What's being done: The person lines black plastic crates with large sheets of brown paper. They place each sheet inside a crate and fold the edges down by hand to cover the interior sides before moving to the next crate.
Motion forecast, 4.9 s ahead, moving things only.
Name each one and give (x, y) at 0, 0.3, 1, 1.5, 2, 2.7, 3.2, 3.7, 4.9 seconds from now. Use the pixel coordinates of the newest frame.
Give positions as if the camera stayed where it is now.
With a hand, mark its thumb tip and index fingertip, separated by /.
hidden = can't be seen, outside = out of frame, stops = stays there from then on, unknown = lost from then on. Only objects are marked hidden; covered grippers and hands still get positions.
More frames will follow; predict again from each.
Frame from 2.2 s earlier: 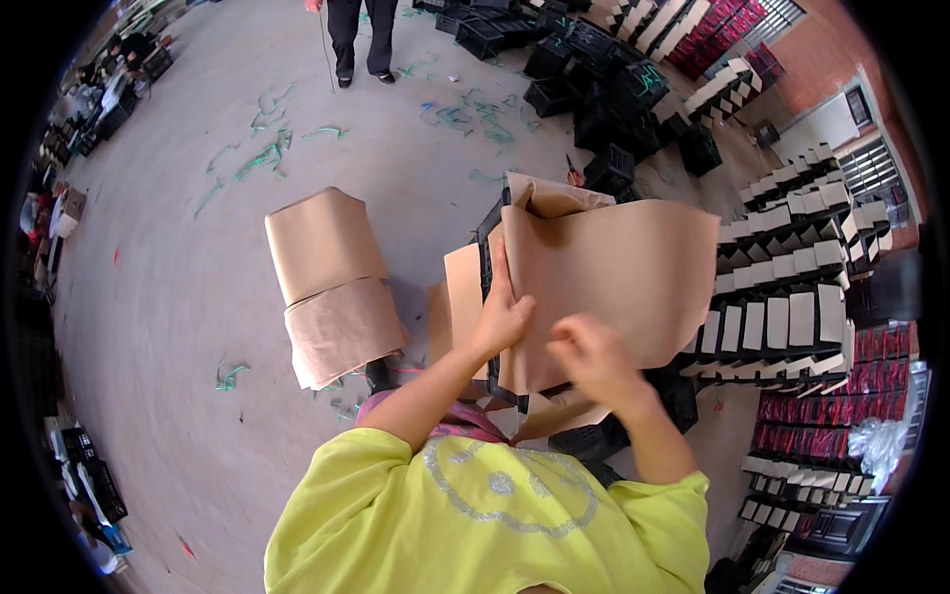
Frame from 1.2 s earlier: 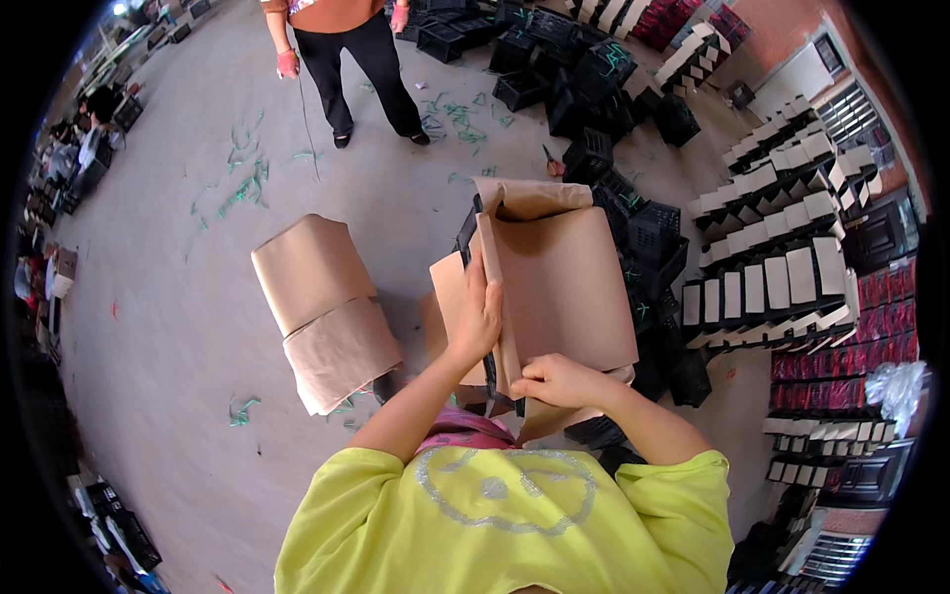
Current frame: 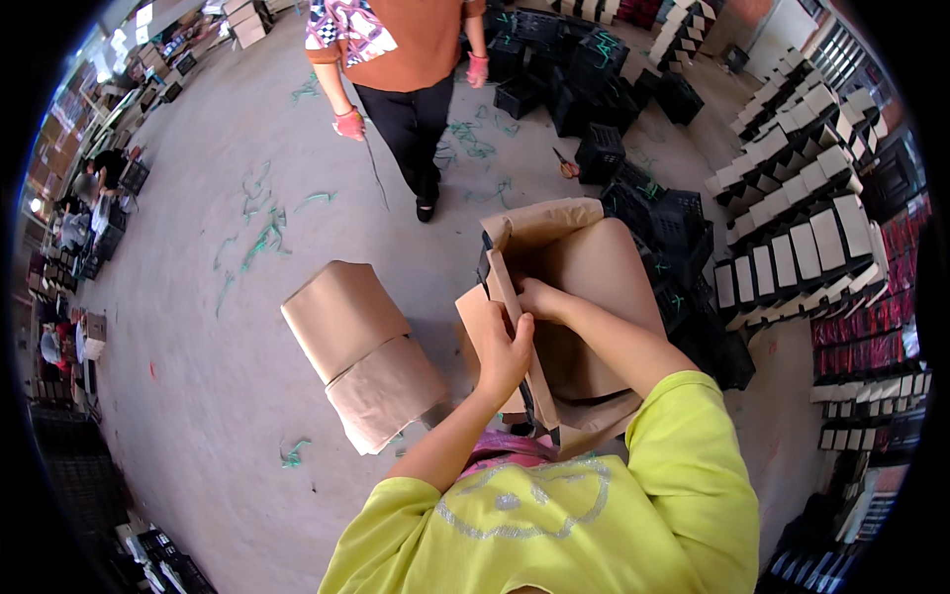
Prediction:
wide brown paper sheet: (586, 304) (583, 295) (573, 301) (551, 311) (546, 309) (570, 293) (543, 300) (558, 304) (564, 310)
left hand: (526, 315)/(514, 314) (521, 314)/(505, 315) (530, 360)/(531, 338) (527, 397)/(536, 369) (533, 401)/(539, 379) (581, 329)/(575, 292) (574, 321)/(568, 283) (615, 302)/(604, 311) (511, 512)/(516, 506)
right hand: (500, 311)/(498, 291) (499, 330)/(487, 314) (570, 355)/(563, 343) (588, 336)/(576, 322) (585, 319)/(574, 300) (602, 266)/(593, 235) (626, 305)/(612, 302) (630, 340)/(613, 336) (545, 510)/(542, 504)

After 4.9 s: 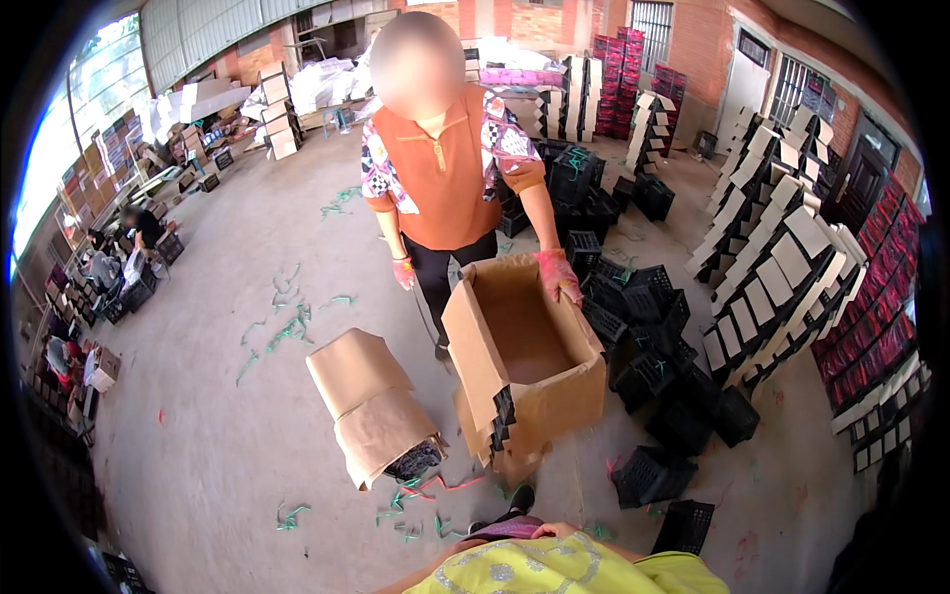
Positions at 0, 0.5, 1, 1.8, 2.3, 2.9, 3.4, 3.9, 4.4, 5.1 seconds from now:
black plastic lattice crate: (653, 477) (653, 477) (653, 477) (653, 477) (653, 483) (652, 491) (629, 453) (582, 402) (557, 389) (555, 396)
black plastic slotted crate: (653, 303) (653, 303) (653, 303) (653, 303) (653, 303) (653, 303) (653, 303) (653, 303) (653, 310) (662, 320)
left hand: (494, 529)/(501, 528) (524, 518)/(532, 517) (599, 506)/(604, 504) (610, 494)/(614, 497) (613, 531)/(611, 537) (620, 542)/(618, 547) (622, 466)/(598, 457) (572, 422)/(567, 417) (564, 405)/(555, 403) (566, 410)/(557, 408)
right hand: (534, 542)/(532, 540) (549, 545)/(549, 543) (613, 523)/(608, 521) (617, 512)/(612, 517) (653, 491)/(652, 503) (666, 504)/(666, 507) (669, 478)/(666, 473) (637, 400)/(631, 396) (658, 349)/(659, 352) (688, 344)/(689, 338)

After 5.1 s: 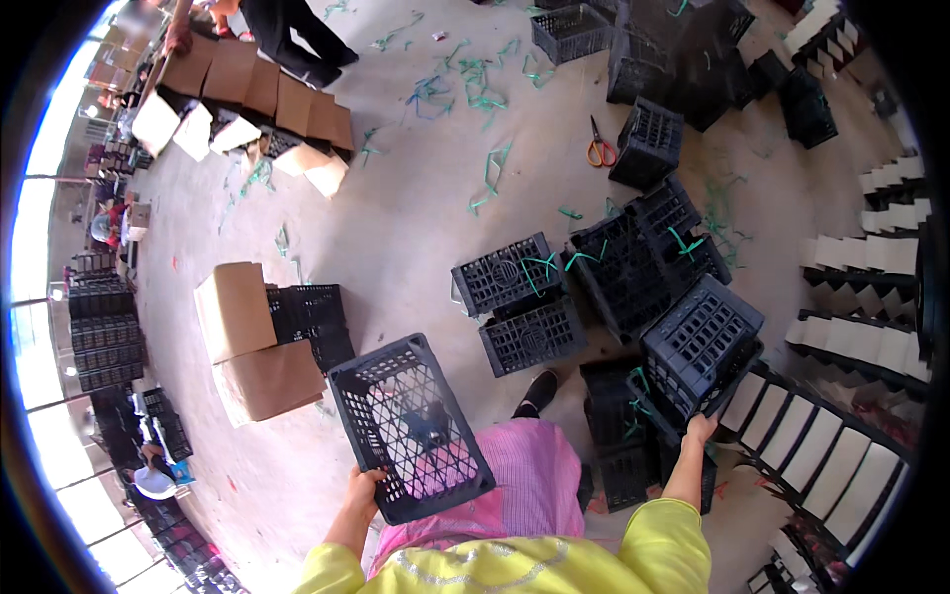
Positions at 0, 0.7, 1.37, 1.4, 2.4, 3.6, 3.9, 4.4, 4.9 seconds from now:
black plastic lattice crate: (410, 428) (369, 392) (438, 381) (436, 382) (375, 417) (495, 308) (484, 312) (488, 326) (500, 339)
black plastic slotted crate: (701, 349) (492, 322) (506, 308) (508, 305) (523, 298) hidden hidden (561, 311) hidden
left hand: (386, 474)/(384, 460) (363, 435)/(360, 415) (418, 414)/(415, 388) (415, 416)/(411, 389) (366, 458)/(365, 439) (463, 368)/(458, 331) (460, 368)/(455, 334) (441, 372)/(444, 353) (460, 374)/(445, 346)
right hand: (699, 418)/(712, 405) (547, 349)/(549, 334) (489, 335)/(501, 286) (493, 329)/(501, 283) (545, 365)/(561, 352) (569, 347)/(572, 331) (557, 343)/(563, 329) (540, 399)/(556, 370) (550, 411)/(563, 381)

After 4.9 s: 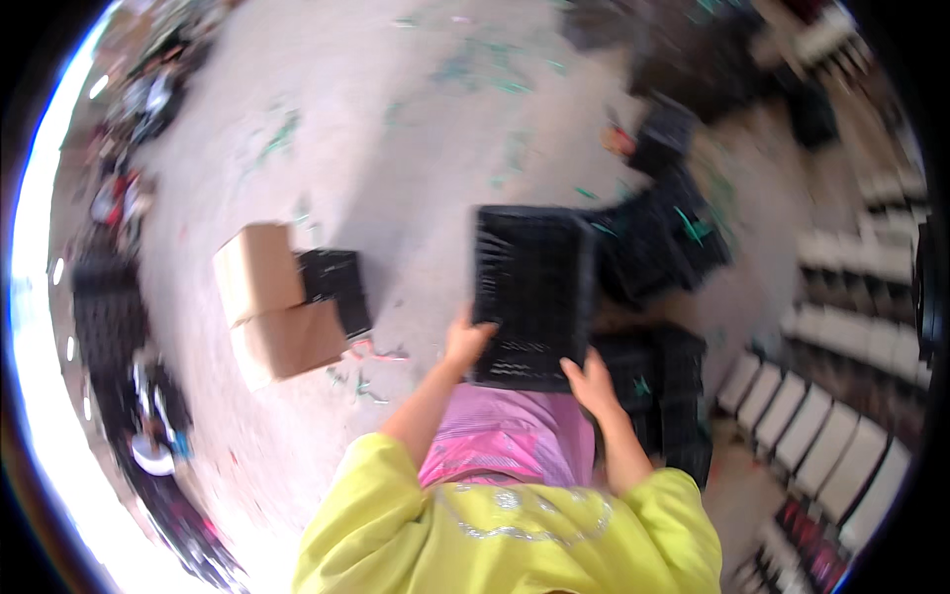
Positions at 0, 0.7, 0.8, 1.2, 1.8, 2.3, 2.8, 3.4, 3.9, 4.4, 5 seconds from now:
black plastic lattice crate: (531, 297) (548, 274) stops
long creased brown paper sheet: (288, 342) (288, 342) (288, 342) (283, 349) (301, 343) (280, 344) (270, 352) (265, 351) (263, 352) (264, 352) (257, 371)
left hand: (492, 328)/(478, 303) (309, 349)/(297, 325) (314, 355)/(303, 328) (304, 343)/(298, 328) (296, 329)/(294, 328) (271, 344)/(268, 341) (273, 361)/(267, 356) (267, 363)/(261, 358) (266, 353)/(258, 336) (267, 349)/(262, 343) (255, 369)/(254, 362)
right hand: (572, 363)/(583, 338) (367, 377)/(366, 364) (369, 371)/(370, 357) (361, 361)/(364, 346) (364, 365)/(363, 347) (306, 341)/(303, 329) (268, 329)/(274, 330) (268, 333)/(274, 333) (270, 336)/(273, 338) (271, 338)/(275, 339) (274, 308)/(279, 303)

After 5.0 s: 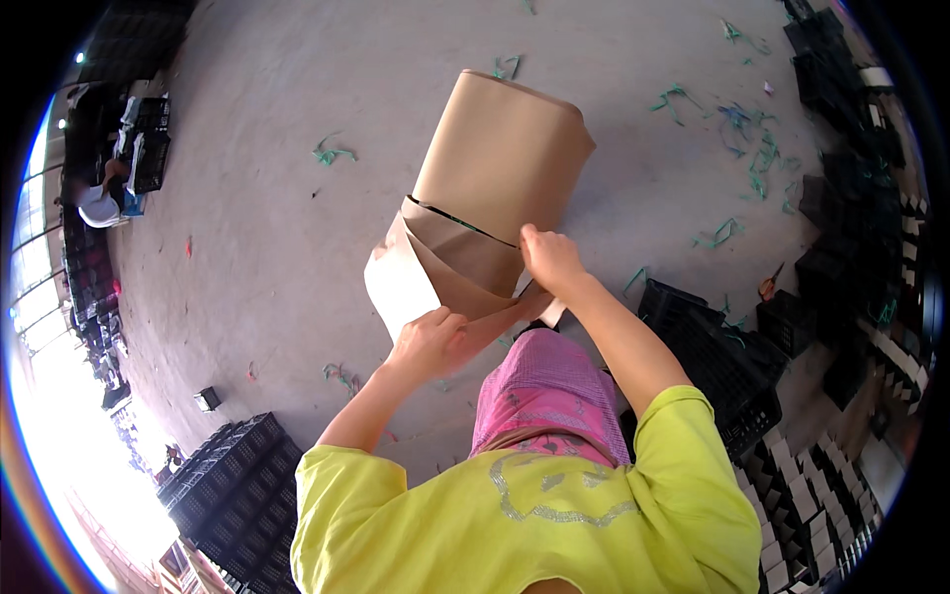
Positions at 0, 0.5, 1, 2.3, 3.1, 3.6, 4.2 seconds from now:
long creased brown paper sheet: (423, 304) (421, 310) (373, 321) (392, 244) (760, 542) (796, 445) (820, 426)
crumpled brown paper sheet: (475, 270) (468, 274) (456, 264) (521, 247) stops
left hand: (461, 332)/(465, 322) (459, 345)/(457, 344) (392, 381)/(395, 376) (527, 527)/(535, 537) (806, 562)/(806, 559) (877, 390)/(875, 389) (874, 389)/(870, 392)
right hand: (519, 250)/(525, 245) (507, 248)/(510, 241) (496, 282)/(467, 254) (540, 393)/(506, 342) (677, 547)/(691, 525) (668, 497)/(674, 485) (691, 432)/(727, 431)

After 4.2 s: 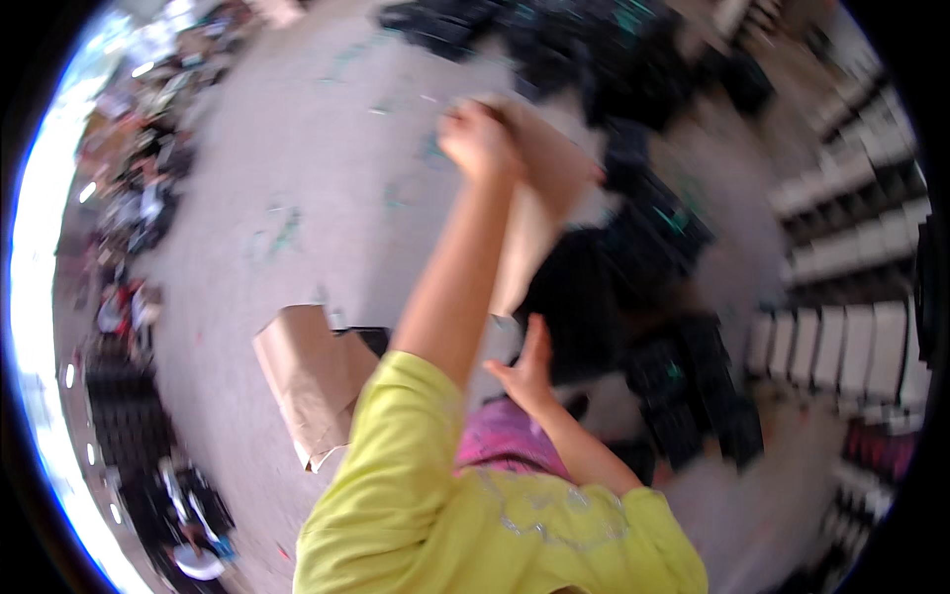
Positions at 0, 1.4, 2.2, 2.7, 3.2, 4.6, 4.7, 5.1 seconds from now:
long creased brown paper sheet: (531, 193) (572, 336) (556, 323) (567, 294) (570, 289) (559, 312) stops
left hand: (477, 104)/(485, 109) (555, 363)/(554, 363) (560, 394)/(560, 365) (584, 383)/(586, 361) (566, 374)/(564, 372) (570, 379)/(564, 369) (568, 381)/(562, 371) (566, 391)/(560, 371)
right hand: (495, 362)/(540, 318) (625, 345)/(613, 349) (607, 385)/(609, 391) (604, 385)/(601, 368) (608, 365)/(608, 359) (586, 381)/(581, 377) (584, 375)/(580, 372) (578, 355)/(571, 347)

